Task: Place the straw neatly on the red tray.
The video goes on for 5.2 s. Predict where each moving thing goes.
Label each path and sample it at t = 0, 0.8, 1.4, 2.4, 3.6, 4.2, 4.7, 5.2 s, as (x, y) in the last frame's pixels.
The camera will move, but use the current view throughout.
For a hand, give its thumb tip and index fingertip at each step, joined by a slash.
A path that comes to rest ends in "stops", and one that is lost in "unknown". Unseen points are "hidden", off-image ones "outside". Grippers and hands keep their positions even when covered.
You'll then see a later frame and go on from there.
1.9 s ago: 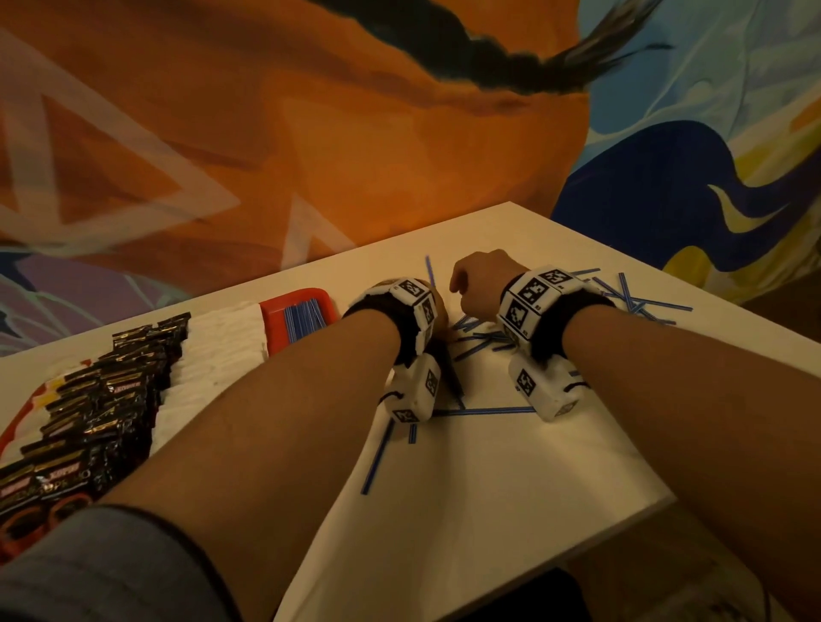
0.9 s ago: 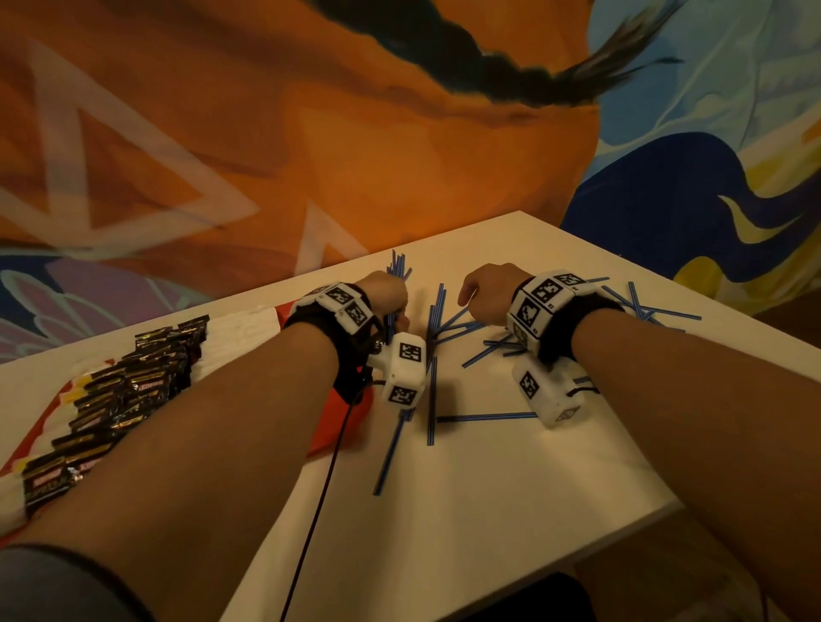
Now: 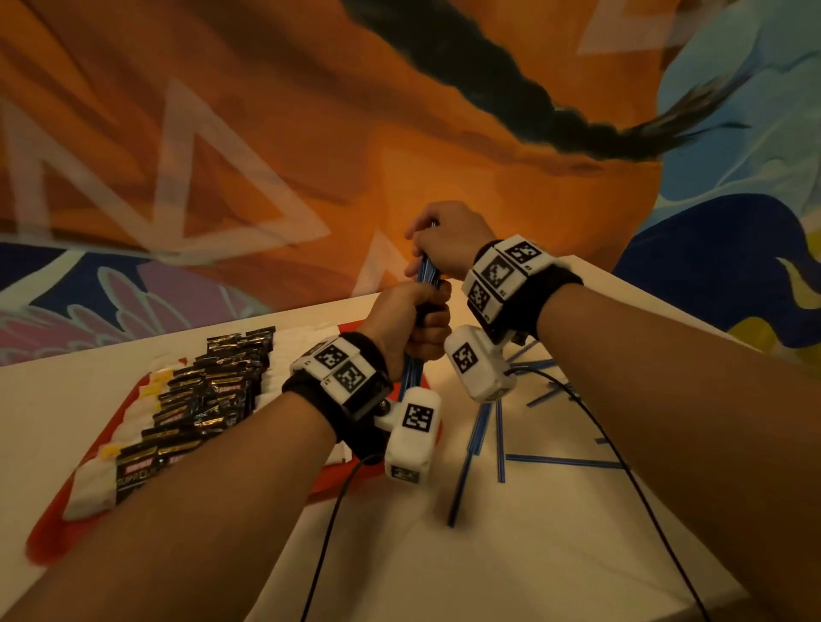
bundle of blue straws: (421, 314) (247, 243) (246, 264) (312, 338) (238, 278) (291, 315) (294, 318) (294, 270)
left hand: (443, 298)/(440, 299) (246, 196)/(257, 229) (260, 230)/(265, 264) (361, 299)/(337, 328) (271, 257)/(269, 299) (300, 315)/(290, 327) (290, 317)/(279, 284) (289, 266)/(296, 254)
right hand: (420, 236)/(406, 240) (286, 330)/(290, 329) (282, 352)/(254, 323) (312, 228)/(293, 245) (288, 264)/(256, 318) (270, 292)/(283, 318) (299, 305)/(303, 318) (307, 264)/(328, 272)

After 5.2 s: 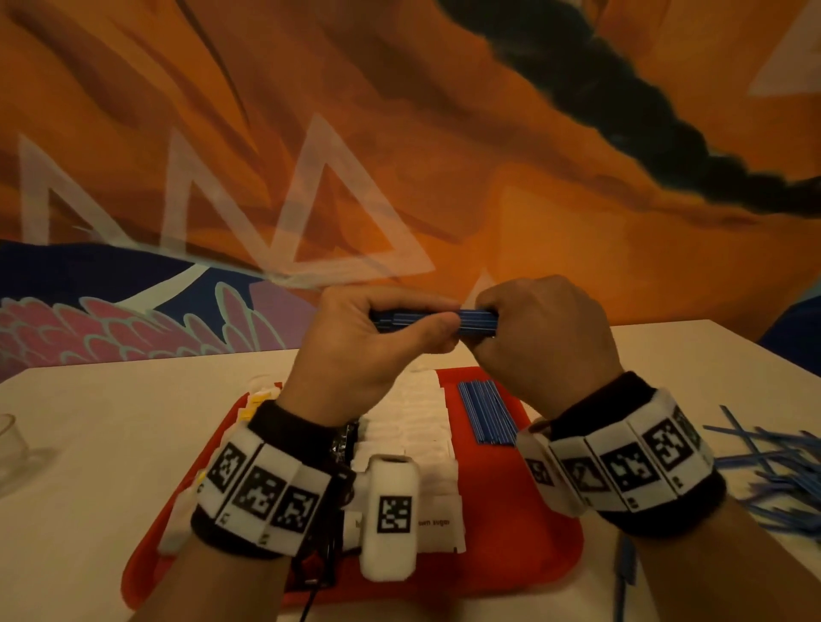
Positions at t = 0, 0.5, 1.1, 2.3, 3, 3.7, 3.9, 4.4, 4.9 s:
bundle of blue straws: (443, 322) (435, 318) (444, 325) (433, 329) (442, 321) (462, 309) (485, 348) (528, 470) (532, 496)
left hand: (449, 322)/(453, 306) (442, 305)/(445, 303) (395, 270)/(400, 317) (378, 268)/(383, 316) (397, 272)/(417, 308) (465, 298)/(476, 302) (498, 338)/(505, 351) (527, 453)/(524, 460) (531, 449)/(528, 439)
right hand: (452, 315)/(471, 324) (486, 245)/(451, 259) (467, 328)/(458, 337) (457, 329)/(433, 321) (423, 307)/(424, 250) (486, 347)/(478, 318) (511, 391)/(515, 369) (531, 519)/(532, 474) (559, 493)/(534, 472)

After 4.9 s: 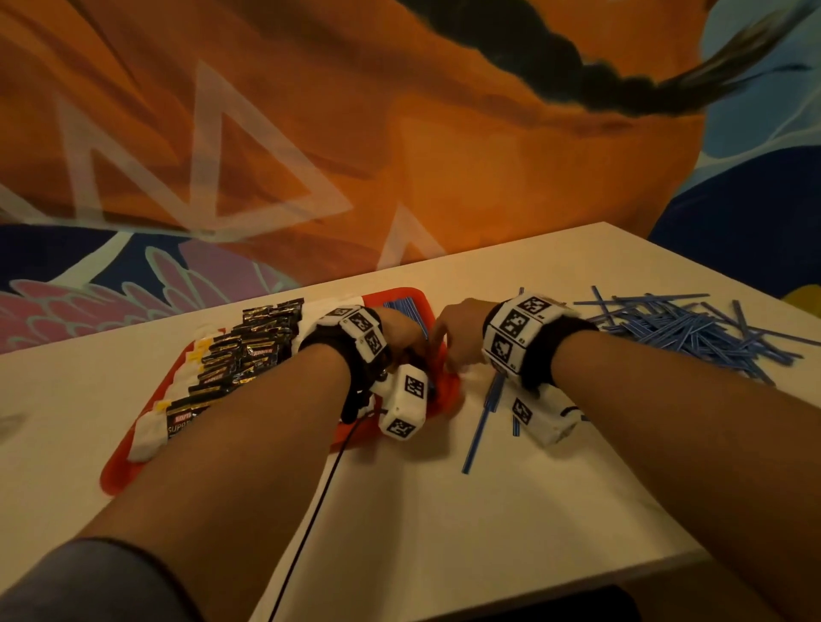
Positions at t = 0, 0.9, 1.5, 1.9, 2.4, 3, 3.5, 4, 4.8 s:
bundle of blue straws: (430, 372) (427, 380) (413, 384) (415, 377) (423, 388) hidden hidden hidden hidden
bundle of blue straws: (682, 330) (682, 330) (682, 330) (682, 330) (631, 336) (575, 342) (554, 334) (553, 331) (535, 326)
left hand: (424, 336)/(428, 332) (422, 370)/(415, 372) (408, 371)/(404, 360) (395, 358)/(392, 351) (430, 360)/(424, 360) (519, 383)/(519, 368) (581, 345)/(515, 338) (531, 354)/(510, 336) (488, 324)/(483, 328)
right hand: (446, 364)/(431, 355) (437, 383)/(441, 365) (420, 387)/(416, 366) (452, 360)/(444, 347) (540, 350)/(530, 334) (598, 366)/(578, 345) (595, 351)/(600, 352) (609, 345)/(590, 342) (607, 339)/(583, 343)

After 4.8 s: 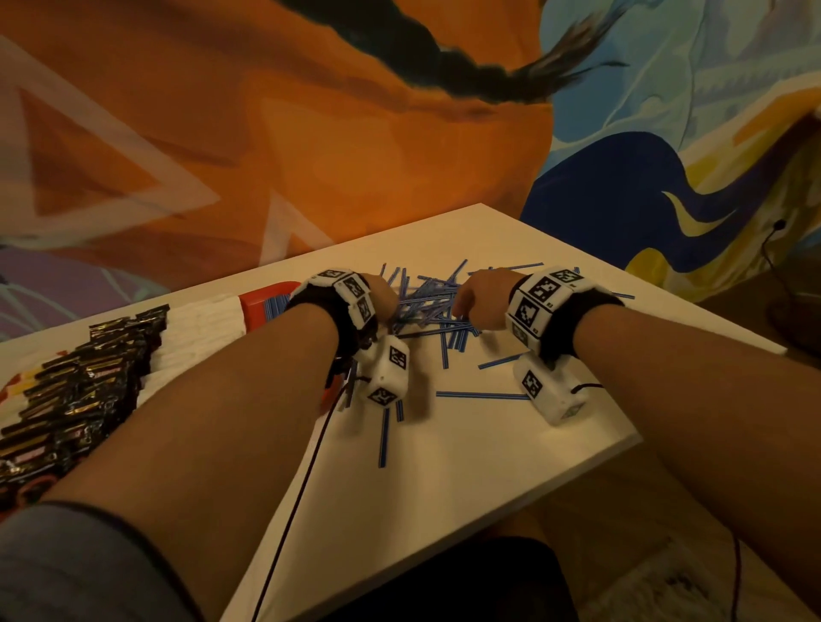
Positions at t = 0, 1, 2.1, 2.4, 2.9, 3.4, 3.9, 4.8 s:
bundle of blue straws: (425, 308) (397, 308) (430, 304) (416, 292) (364, 271) (307, 258) (272, 246) (207, 218)
left hand: (369, 311)/(360, 316) (402, 299)/(373, 297) (432, 319)/(408, 315) (408, 301)/(398, 309) (380, 276)/(386, 284) (345, 274)/(353, 273) (343, 260)/(335, 281) (315, 233)/(293, 255)
right hand: (470, 312)/(452, 319) (444, 312)/(452, 304) (461, 312)/(448, 311) (464, 311)/(457, 307) (395, 228)/(411, 259) (333, 238)/(349, 195) (322, 230)/(311, 180) (260, 69)/(230, 118)

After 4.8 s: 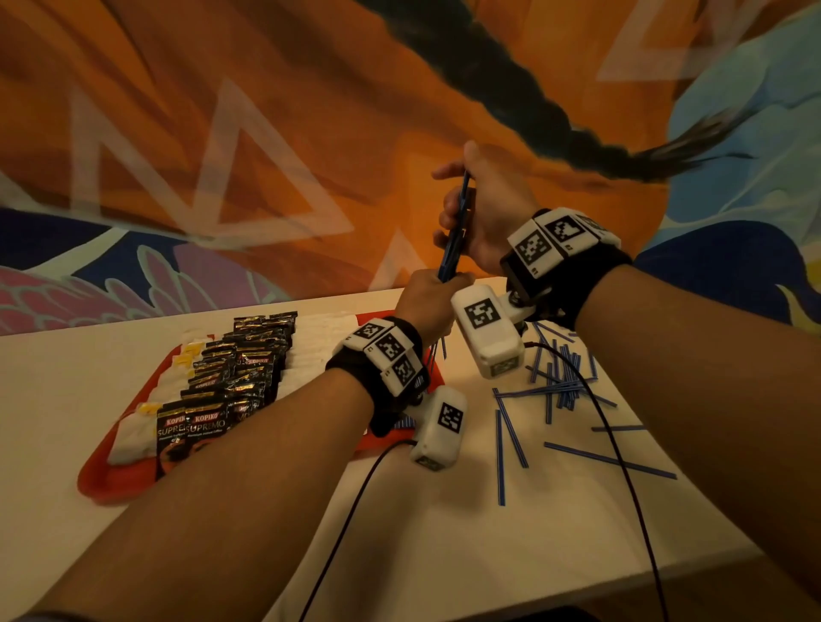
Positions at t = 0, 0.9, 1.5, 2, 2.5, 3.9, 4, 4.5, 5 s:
bundle of blue straws: (450, 260) (427, 248) (437, 249) (440, 259) (421, 254) (355, 237) (354, 243) (322, 252) (316, 273)
left hand: (468, 277)/(453, 293) (453, 238)/(445, 263) (468, 239)/(460, 266) (470, 241)/(452, 272) (454, 238)/(437, 269) (388, 207)/(368, 244) (389, 214)/(369, 249) (360, 246)/(341, 277) (322, 281)/(313, 291)
right hand: (471, 145)/(436, 178) (451, 354)/(438, 334) (452, 348)/(451, 349) (469, 356)/(449, 342) (453, 353)/(424, 333) (407, 293)/(385, 346) (398, 288)/(365, 338) (361, 251)/(326, 304) (329, 223)/(327, 264)

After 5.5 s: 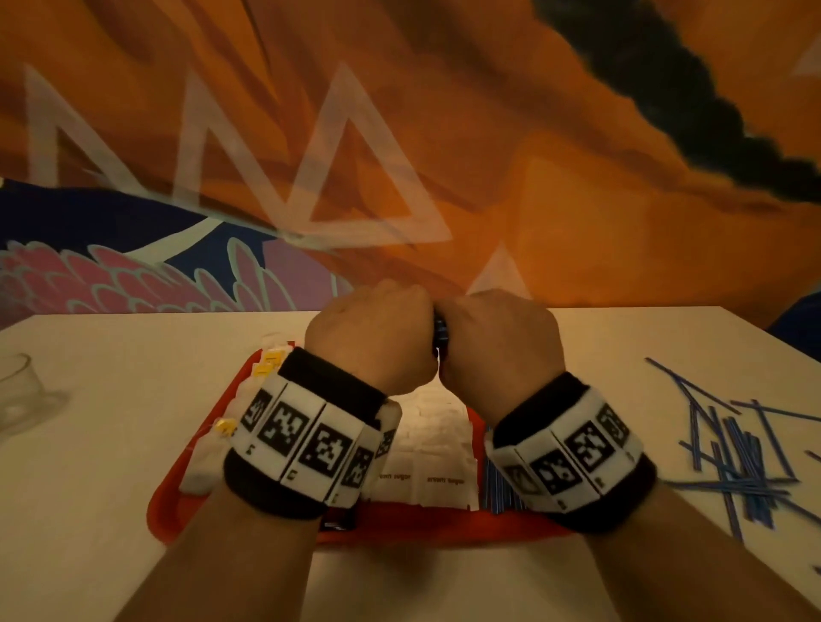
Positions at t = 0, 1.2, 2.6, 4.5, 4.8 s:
bundle of blue straws: (440, 333) (461, 273) (450, 288) (487, 378) (487, 378)
left hand: (427, 337)/(426, 322) (441, 269)/(454, 261) (430, 236)/(416, 260) (490, 367)/(474, 366) (471, 375)/(476, 378)
right hand: (444, 332)/(430, 316) (518, 207)/(474, 225) (454, 324)/(465, 331) (507, 392)/(499, 378) (498, 397)/(486, 384)

